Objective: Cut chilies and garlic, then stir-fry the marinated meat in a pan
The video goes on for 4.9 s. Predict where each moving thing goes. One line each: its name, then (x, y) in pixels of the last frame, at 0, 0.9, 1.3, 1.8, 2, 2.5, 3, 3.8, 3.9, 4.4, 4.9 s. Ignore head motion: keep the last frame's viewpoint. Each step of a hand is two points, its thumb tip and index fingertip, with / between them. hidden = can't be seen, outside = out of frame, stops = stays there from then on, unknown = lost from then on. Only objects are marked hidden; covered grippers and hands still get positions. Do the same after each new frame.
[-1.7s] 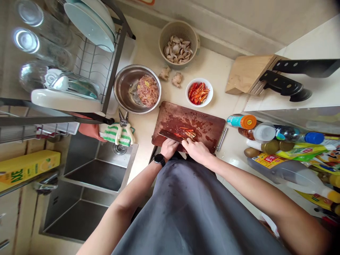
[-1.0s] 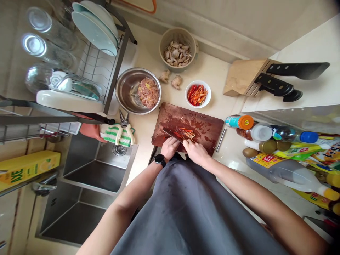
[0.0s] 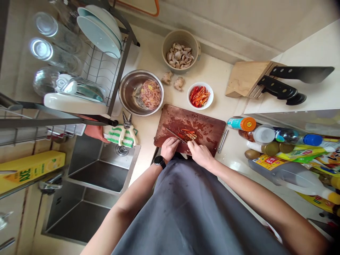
steel cleaver with black handle: (178, 137) (177, 140) (179, 136) (173, 138) (181, 135) (176, 146) (173, 142) (173, 146) stops
left hand: (178, 143)/(181, 142) (178, 145)/(181, 144) (177, 145)/(182, 142) (178, 146)/(182, 143) (177, 145)/(181, 141) (174, 148)/(179, 146) stops
right hand: (191, 147)/(188, 145) (192, 151)/(188, 147) (192, 147)/(189, 145) (188, 147)/(186, 146) (192, 146)/(191, 146) (193, 155)/(189, 152) (189, 151)/(186, 150) (190, 155)/(186, 151) (189, 154)/(186, 151) (188, 152)/(185, 151) (185, 153)/(183, 152)

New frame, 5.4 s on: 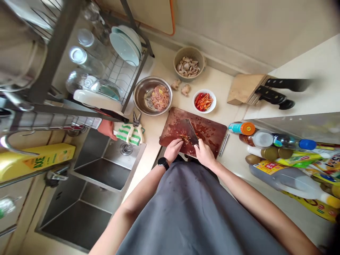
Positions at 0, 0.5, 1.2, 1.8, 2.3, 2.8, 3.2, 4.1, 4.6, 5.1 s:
steel cleaver with black handle: (192, 133) (190, 154) (213, 143) (201, 140) (219, 108) (227, 130) (220, 142) (217, 144) (213, 142) (193, 139)
bunch of sliced red chili strips: (184, 138) (184, 138) (184, 138) (195, 132) (212, 100) hidden hidden hidden hidden hidden
left hand: (180, 146)/(184, 142) (186, 147)/(188, 151) (185, 140)/(179, 134) (197, 134)/(194, 128) (212, 95)/(214, 92) (204, 102)/(208, 95) (198, 114)/(200, 111) (208, 113)/(213, 101) (177, 144)/(170, 132) (185, 152)/(172, 137)
right hand: (195, 146)/(195, 144) (197, 155)/(192, 152) (215, 150)/(213, 150) (201, 150)/(201, 153) (213, 115)/(211, 120) (227, 138)/(222, 141) (221, 150)/(216, 153) (218, 153)/(213, 155) (215, 149)/(211, 152) (198, 145)/(198, 149)

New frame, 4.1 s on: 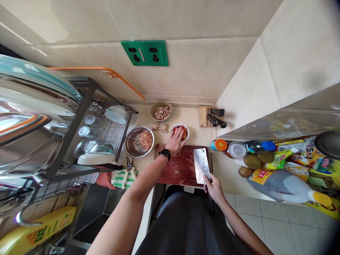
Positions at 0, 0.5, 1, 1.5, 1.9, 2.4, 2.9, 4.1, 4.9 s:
steel cleaver with black handle: (202, 166) (200, 165) (181, 167) (189, 154) (178, 164) (175, 159) (171, 157) (187, 161) (182, 166)
left hand: (185, 141)/(185, 131) (167, 177)/(158, 167) (178, 183)/(161, 171) (181, 183)/(162, 171) (176, 183)/(156, 175) (169, 184)/(154, 177) (166, 187)/(154, 177) (165, 188)/(155, 176) (160, 193)/(158, 177)
right hand: (204, 176)/(203, 179) (202, 172)/(202, 176) (187, 173)/(188, 176) (194, 157)/(198, 161) (191, 169)/(189, 169) (189, 162)/(188, 162) (184, 155)/(183, 156) (202, 167)/(199, 165) (190, 181)/(189, 177)

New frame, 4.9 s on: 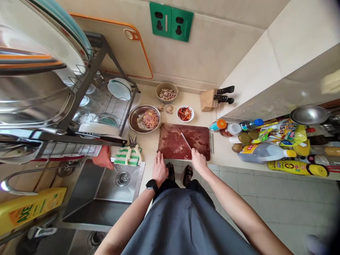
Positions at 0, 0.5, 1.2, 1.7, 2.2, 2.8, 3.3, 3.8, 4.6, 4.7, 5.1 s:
steel cleaver with black handle: (187, 142) (206, 139) (195, 142) (205, 140) (181, 145) (202, 155) (188, 151) (189, 149) outside outside (105, 237)
left hand: (165, 168)/(163, 153) (164, 168)/(162, 154) (164, 168)/(162, 153) (164, 168)/(162, 153) (166, 166)/(163, 153) (179, 151)/(170, 138) (189, 148)/(182, 135) (192, 152)/(190, 140) outside outside (86, 240)/(88, 231)
right hand: (195, 154)/(193, 152) (206, 151)/(206, 151) (197, 154)/(197, 153) (205, 153)/(205, 151) (187, 160)/(185, 156) (200, 160)/(201, 164) (182, 159)/(180, 163) (181, 160)/(179, 165) outside outside (110, 240)/(111, 242)

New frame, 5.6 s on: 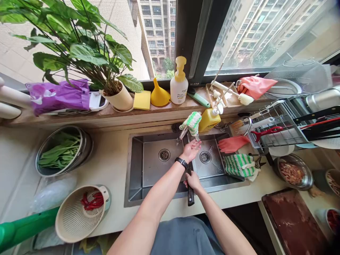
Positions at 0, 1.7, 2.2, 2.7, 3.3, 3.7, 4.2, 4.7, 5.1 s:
steel cleaver with black handle: (189, 169) hidden (172, 147) (172, 151) (205, 179) (299, 245) (309, 240) (308, 237) (297, 231)

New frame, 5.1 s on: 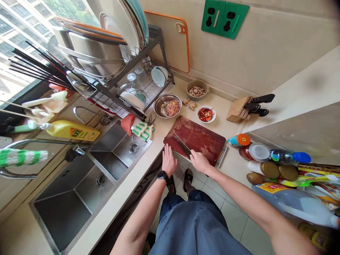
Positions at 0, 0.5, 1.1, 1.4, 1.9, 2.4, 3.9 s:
steel cleaver with black handle: (182, 145) (184, 139) (188, 140) (208, 155) (192, 153) (188, 149) (103, 177)
left hand: (174, 160)/(171, 146) (173, 161)/(171, 146) (174, 159)/(171, 146) (181, 148)/(175, 136) (185, 150)/(184, 132) (186, 153)/(189, 137) (86, 152)/(83, 150)
right hand: (192, 155)/(191, 155) (189, 150)/(189, 151) (194, 149)/(194, 151) (208, 163)/(206, 168) (189, 161)/(186, 167) (183, 156)/(181, 161) (101, 182)/(102, 181)

